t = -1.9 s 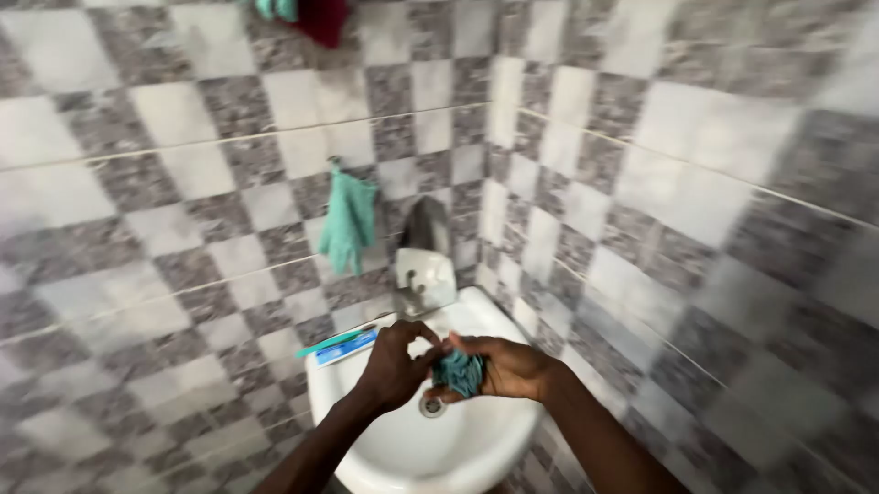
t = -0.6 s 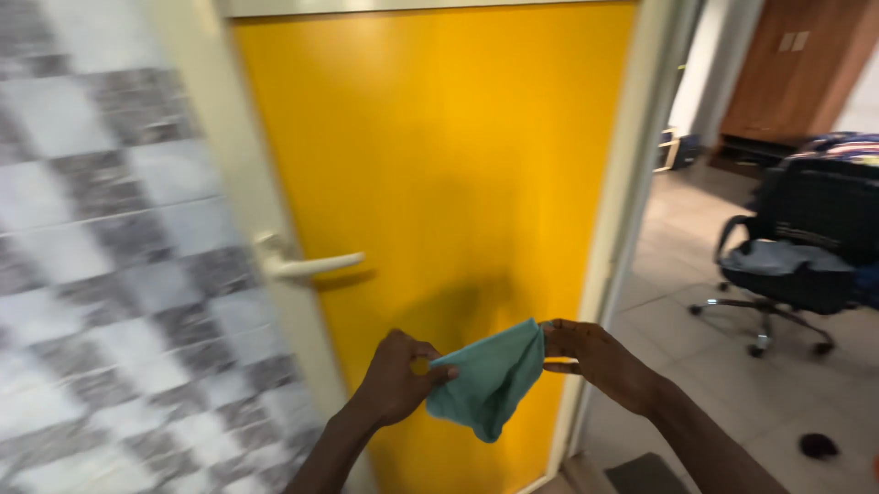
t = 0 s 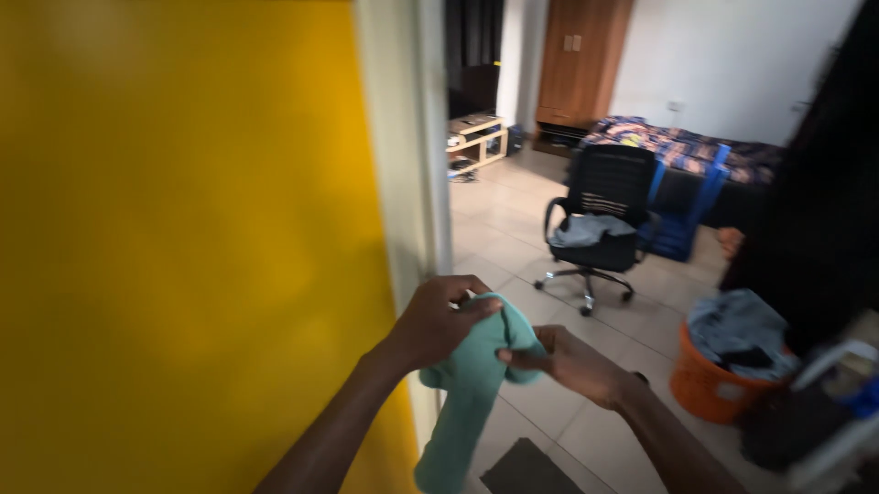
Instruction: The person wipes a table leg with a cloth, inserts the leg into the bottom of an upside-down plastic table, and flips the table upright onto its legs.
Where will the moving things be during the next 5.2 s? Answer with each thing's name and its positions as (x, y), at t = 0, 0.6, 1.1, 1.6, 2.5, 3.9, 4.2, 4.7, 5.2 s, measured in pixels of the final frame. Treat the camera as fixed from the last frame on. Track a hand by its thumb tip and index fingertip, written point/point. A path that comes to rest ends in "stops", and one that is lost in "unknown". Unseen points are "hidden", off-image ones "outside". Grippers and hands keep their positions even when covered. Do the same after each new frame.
teal cloth: (474, 370) (570, 352) (595, 298) (644, 241) (605, 203) (513, 102) (509, 98) (491, 83) (495, 83)
left hand: (499, 304)/(491, 306) (541, 319)/(528, 318) (555, 238)/(550, 250) (584, 189)/(585, 207) (558, 198)/(563, 196) (482, 87)/(482, 88) (476, 87)/(476, 85) (464, 79)/(459, 77) (471, 80)/(469, 77)
right hand: (502, 359)/(506, 362) (646, 305)/(647, 322) (663, 294)/(672, 290) (729, 197)/(687, 206) (654, 191)/(643, 182) (547, 93)/(550, 95) (539, 86)/(538, 86) (522, 67)/(519, 71) (517, 72)/(520, 68)

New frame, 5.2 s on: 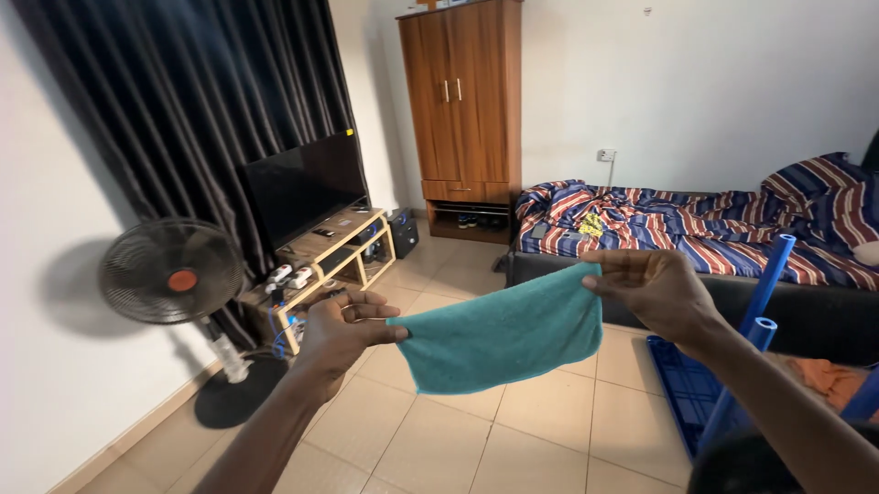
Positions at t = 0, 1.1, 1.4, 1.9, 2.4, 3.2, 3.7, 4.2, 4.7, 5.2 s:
teal cloth: (501, 333) (524, 213) (523, 201) (537, 192) (575, 170) (597, 153) (593, 154) (590, 153) (554, 165) (526, 181)
left hand: (397, 333)/(385, 304) (491, 200)/(486, 202) (524, 181)/(518, 184) (538, 176)/(535, 178) (572, 165)/(567, 162) (576, 167)/(584, 158) (588, 143)/(583, 142) (586, 142)/(587, 146) (560, 142)/(560, 146) (522, 165)/(526, 163)
right hand: (589, 286)/(584, 262) (561, 185)/(575, 187) (526, 176)/(535, 173) (542, 173)/(545, 167) (578, 158)/(580, 151) (603, 138)/(608, 133) (615, 143)/(625, 140) (610, 133)/(612, 136) (569, 156)/(572, 165) (540, 180)/(512, 195)

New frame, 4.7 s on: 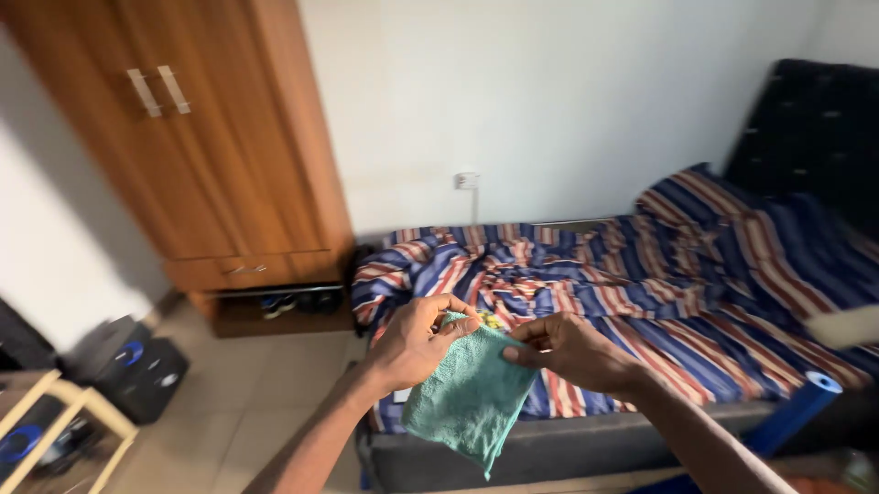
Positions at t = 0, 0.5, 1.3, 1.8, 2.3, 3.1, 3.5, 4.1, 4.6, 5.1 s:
teal cloth: (471, 394) (385, 390) (293, 339) (336, 303) (350, 334) (374, 475) (384, 491) (375, 473) (362, 400) (358, 303)
blue plastic table leg: (372, 448) (372, 448) (372, 448) (372, 448) (372, 448) (372, 448) (378, 387) (376, 402) (331, 354) (379, 280)
left hand: (479, 325)/(474, 323) (369, 372)/(378, 357) (291, 330)/(294, 301) (305, 300)/(308, 318) (328, 357)/(334, 371) (376, 460)/(379, 476) (389, 451)/(385, 464) (379, 432)/(386, 442) (325, 403)/(333, 415) (350, 346)/(359, 346)
right hand: (507, 356)/(507, 359) (416, 357)/(354, 408) (298, 302)/(266, 312) (349, 277)/(336, 284) (364, 316)/(355, 321) (390, 464)/(382, 464) (401, 485)/(393, 480) (393, 464)/(385, 462) (367, 386)/(362, 403) (360, 309)/(373, 303)

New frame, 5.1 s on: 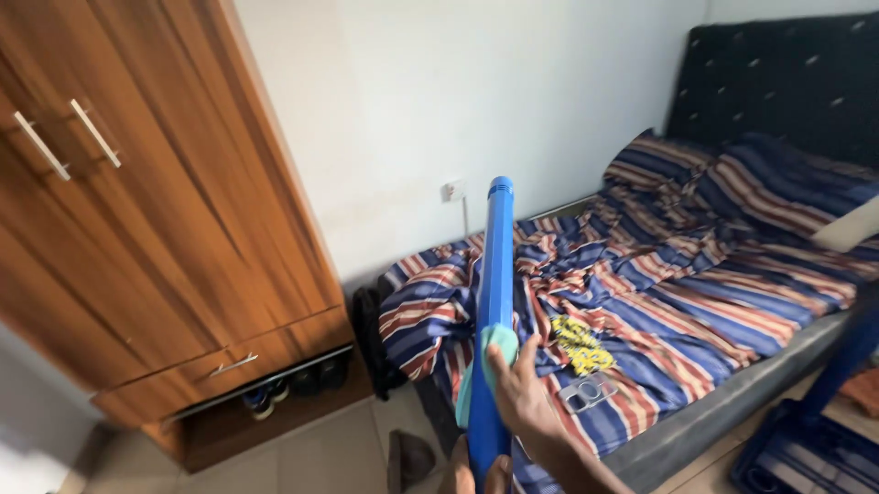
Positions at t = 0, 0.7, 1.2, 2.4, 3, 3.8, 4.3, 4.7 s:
teal cloth: (490, 360) (652, 284) (694, 280) outside (846, 308) outside outside outside
blue plastic table leg: (493, 322) (679, 275) (720, 226) outside outside outside outside outside
left hand: (494, 423)/(491, 419) (606, 383)/(602, 388) (616, 296)/(683, 346) (784, 407)/(756, 362) (832, 389)/(801, 425) (810, 364)/(793, 354) (754, 342)/(743, 347) (762, 355)/(734, 345)
right hand: (507, 365)/(504, 353) (700, 243)/(655, 258) (736, 253)/(685, 267) outside outside outside outside outside

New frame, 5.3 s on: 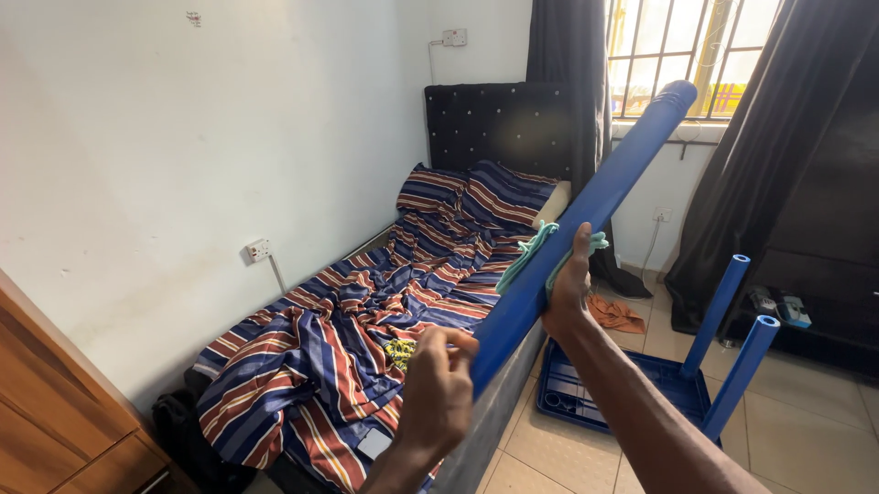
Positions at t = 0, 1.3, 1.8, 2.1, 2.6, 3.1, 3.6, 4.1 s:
teal cloth: (538, 254) (554, 307) (526, 322) (589, 277) (526, 308) (523, 305) (598, 267) (556, 295)
blue plastic table leg: (570, 240) (526, 336) (544, 300) (550, 323) (528, 284) (538, 267) (549, 319) (553, 301)
left hand: (462, 338)/(467, 351) (460, 426)/(453, 409) (486, 399)/(470, 392) (492, 441)/(475, 432) (471, 310)/(519, 370) (480, 313)/(454, 314) (482, 374)/(453, 389) (514, 375)/(500, 328)
right hand: (586, 231)/(542, 237) (541, 296)/(538, 305) (502, 309)/(497, 314) (567, 257)/(562, 258) (507, 296)/(488, 296) (491, 310)/(507, 320) (569, 257)/(569, 263) (524, 278)/(534, 284)

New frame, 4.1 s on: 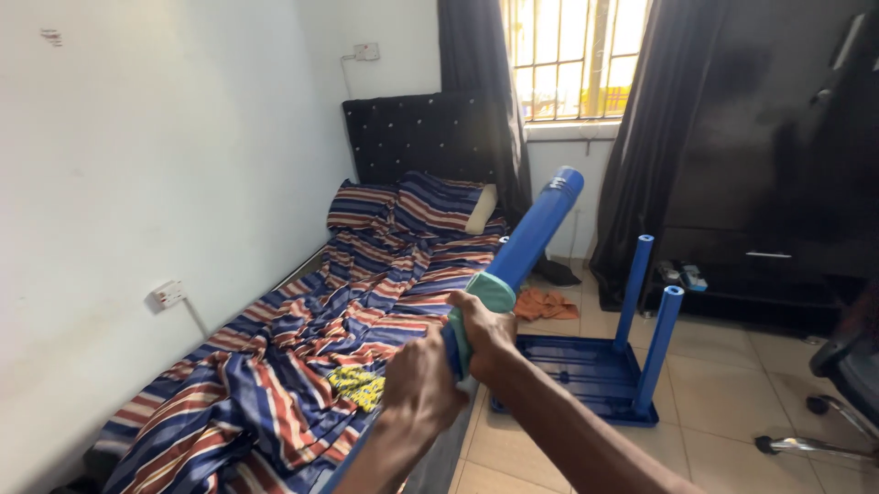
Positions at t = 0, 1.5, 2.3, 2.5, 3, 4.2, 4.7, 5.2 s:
teal cloth: (483, 302) (572, 218) (551, 264) (554, 265) (541, 282) (563, 301) (538, 267) (461, 345)
blue plastic table leg: (481, 309) (459, 331) (443, 367) (457, 360) (464, 369) (469, 383) (475, 364) (334, 393)
left hand: (453, 391)/(434, 345) (383, 420)/(387, 362) (457, 367)/(445, 360) (452, 384)/(449, 368) (475, 408)/(462, 401) (470, 434)/(490, 422) (484, 398)/(466, 367) (427, 359)/(431, 351)
right hand: (451, 290)/(462, 294) (546, 202)/(569, 229) (529, 239)/(553, 251) (535, 235)/(523, 239) (517, 249)/(503, 252) (552, 262)/(515, 226) (506, 271)/(562, 263) (452, 347)/(460, 322)

